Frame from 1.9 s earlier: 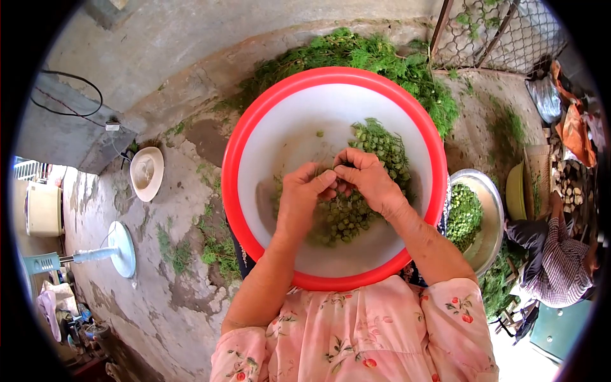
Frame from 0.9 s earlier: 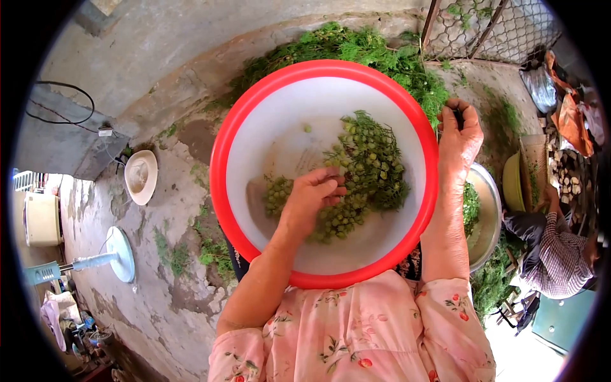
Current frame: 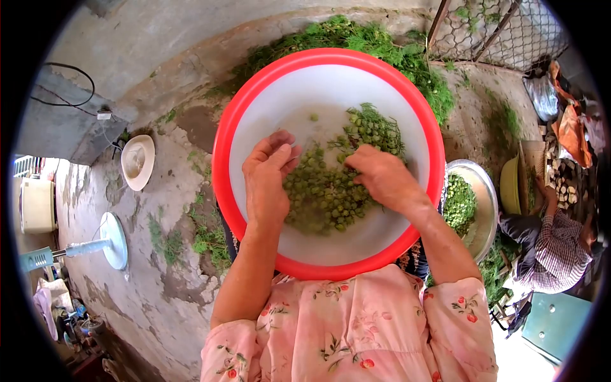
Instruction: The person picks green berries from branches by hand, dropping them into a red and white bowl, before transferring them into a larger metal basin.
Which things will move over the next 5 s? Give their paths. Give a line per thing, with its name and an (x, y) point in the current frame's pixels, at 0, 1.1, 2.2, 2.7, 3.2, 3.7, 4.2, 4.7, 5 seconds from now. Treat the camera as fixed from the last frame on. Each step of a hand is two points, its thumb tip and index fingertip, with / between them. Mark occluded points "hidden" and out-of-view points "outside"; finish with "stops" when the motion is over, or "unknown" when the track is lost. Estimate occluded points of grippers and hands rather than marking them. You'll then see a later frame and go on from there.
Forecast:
red and white plastic bowl: (328, 163) (328, 163) (328, 163) (328, 163) (332, 166) (337, 186) (331, 183) stops
left hand: (284, 145)/(286, 134) (299, 169)/(295, 150) (301, 177)/(300, 159) (293, 178)/(290, 157) (232, 180)/(223, 143) (241, 186)/(236, 155) (308, 185)/(318, 170) (284, 185)/(288, 182) (307, 154)/(313, 152)
right hand: (360, 175)/(353, 164) (330, 156)/(328, 155) (433, 137)/(435, 127) (462, 143)/(462, 133) (433, 133)/(438, 121) (419, 140)/(427, 124) stops

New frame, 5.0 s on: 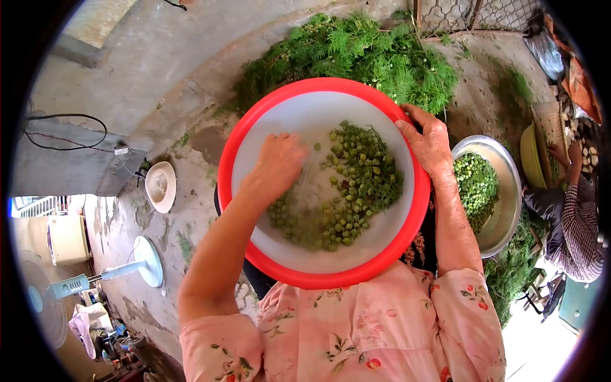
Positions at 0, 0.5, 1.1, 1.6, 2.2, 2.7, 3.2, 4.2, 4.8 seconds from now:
left hand: (293, 160)/(298, 157) (308, 161)/(310, 157) (313, 151)/(310, 150) (330, 157)/(331, 146) (325, 168)/(324, 160) (347, 186)/(348, 157) (351, 183)/(355, 158) (350, 170)/(350, 168) (342, 152)/(338, 159)

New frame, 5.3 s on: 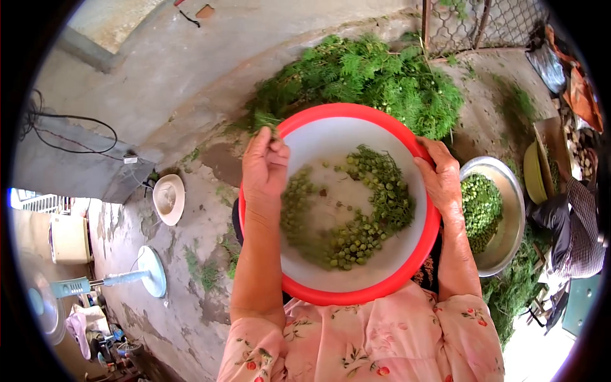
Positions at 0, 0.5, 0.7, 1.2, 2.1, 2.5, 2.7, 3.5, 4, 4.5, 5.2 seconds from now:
left hand: (264, 129)/(266, 128) (269, 133)/(275, 127) (350, 187)/(351, 182) (342, 198)/(348, 190) (347, 189)/(342, 183) (328, 165)/(329, 168) (316, 160)/(317, 163) (314, 155)/(319, 157) (352, 225)/(353, 217) (375, 245)/(384, 233) (348, 248)/(350, 248)

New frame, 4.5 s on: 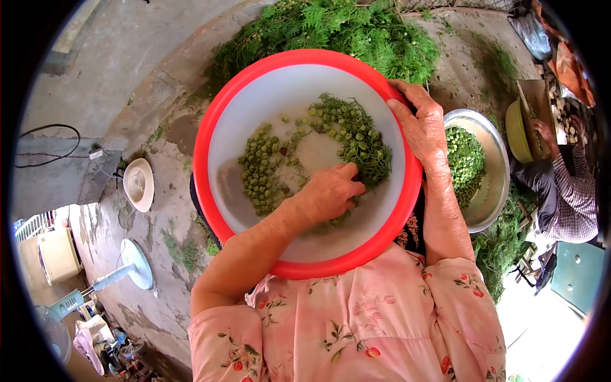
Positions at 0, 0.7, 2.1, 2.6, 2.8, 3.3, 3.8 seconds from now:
left hand: (350, 205)/(360, 191) (320, 210)/(322, 210) (277, 147)/(284, 142) (284, 141)/(284, 135) (280, 140)/(279, 131) (282, 152)/(289, 144) (282, 150)/(286, 148)

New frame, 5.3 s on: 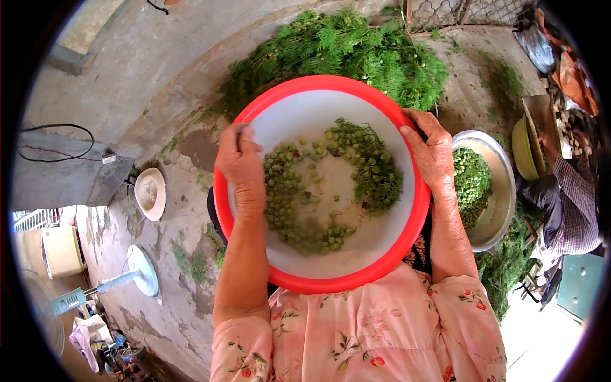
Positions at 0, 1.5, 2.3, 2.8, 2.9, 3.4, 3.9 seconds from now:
red and white plastic bowl: hidden (321, 184) (323, 183) (323, 183) (326, 182) (341, 180) (339, 180)
left hand: (243, 130)/(246, 125) (321, 160)/(327, 153) (323, 157)/(325, 152) (307, 143)/(312, 144) (305, 143)/(311, 145) (309, 148)/(312, 142) (315, 154)/(319, 148)

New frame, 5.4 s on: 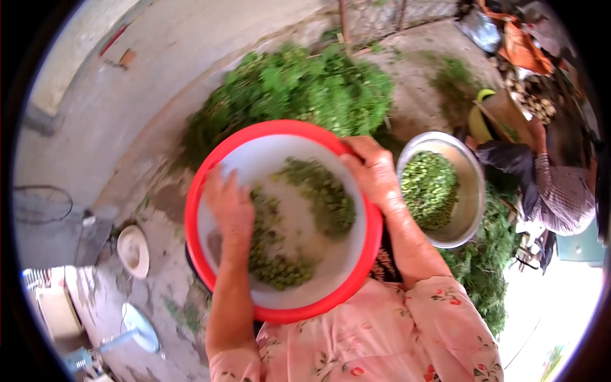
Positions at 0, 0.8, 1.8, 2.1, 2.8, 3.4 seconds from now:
left hand: (244, 188)/(234, 171) (275, 191)/(269, 189) (285, 195)/(278, 185) (282, 194)/(279, 189) (185, 186)/(176, 175) (258, 196)/(251, 193)

